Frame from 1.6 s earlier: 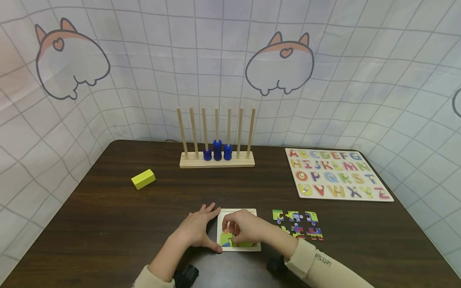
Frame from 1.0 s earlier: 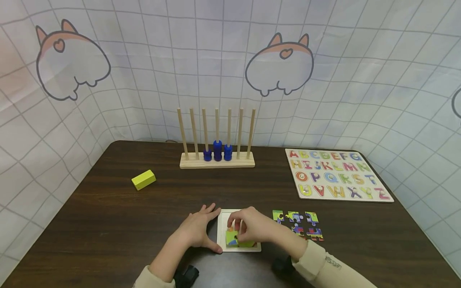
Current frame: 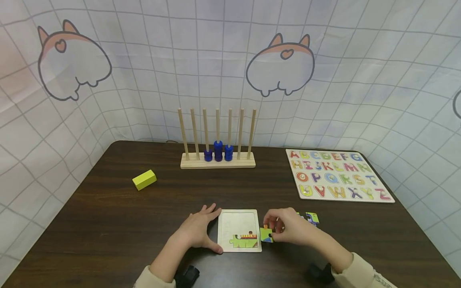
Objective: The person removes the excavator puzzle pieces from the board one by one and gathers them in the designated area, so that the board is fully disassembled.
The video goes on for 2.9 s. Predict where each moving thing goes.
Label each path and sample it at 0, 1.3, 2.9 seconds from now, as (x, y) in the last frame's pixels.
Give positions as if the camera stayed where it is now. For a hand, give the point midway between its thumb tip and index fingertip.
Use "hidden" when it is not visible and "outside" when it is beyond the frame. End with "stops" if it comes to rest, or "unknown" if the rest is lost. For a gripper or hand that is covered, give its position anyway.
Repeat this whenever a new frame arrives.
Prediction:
green corner puzzle piece with blue patch: (267, 234) (286, 253) (286, 255)
right hand: (267, 228) (285, 244) (268, 237)

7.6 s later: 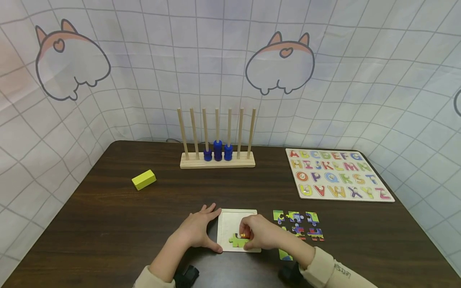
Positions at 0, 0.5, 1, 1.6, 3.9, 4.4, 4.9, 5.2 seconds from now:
green edge puzzle piece with side tab: (238, 241) (238, 241) (239, 240) (244, 237) (304, 255) stops
right hand: (242, 239) (243, 237) (243, 236) (248, 233) (306, 248) (305, 248) (299, 243) (287, 241)

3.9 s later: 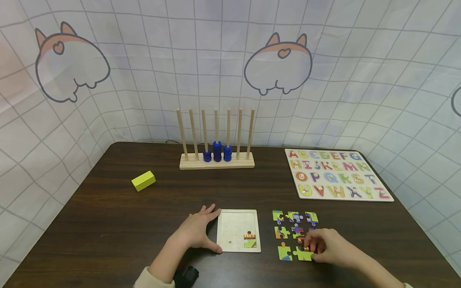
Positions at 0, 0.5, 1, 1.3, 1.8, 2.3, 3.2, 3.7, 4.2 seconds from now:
right hand: (305, 248) (304, 247) (299, 243) (287, 241) (263, 237) (250, 237) stops

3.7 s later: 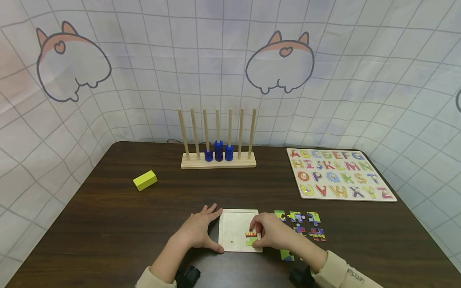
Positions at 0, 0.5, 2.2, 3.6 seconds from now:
green corner puzzle piece with red-orange stripe: (251, 239) (252, 239) (307, 239) (323, 253)
right hand: (251, 235) (251, 235) (303, 235) (319, 247)

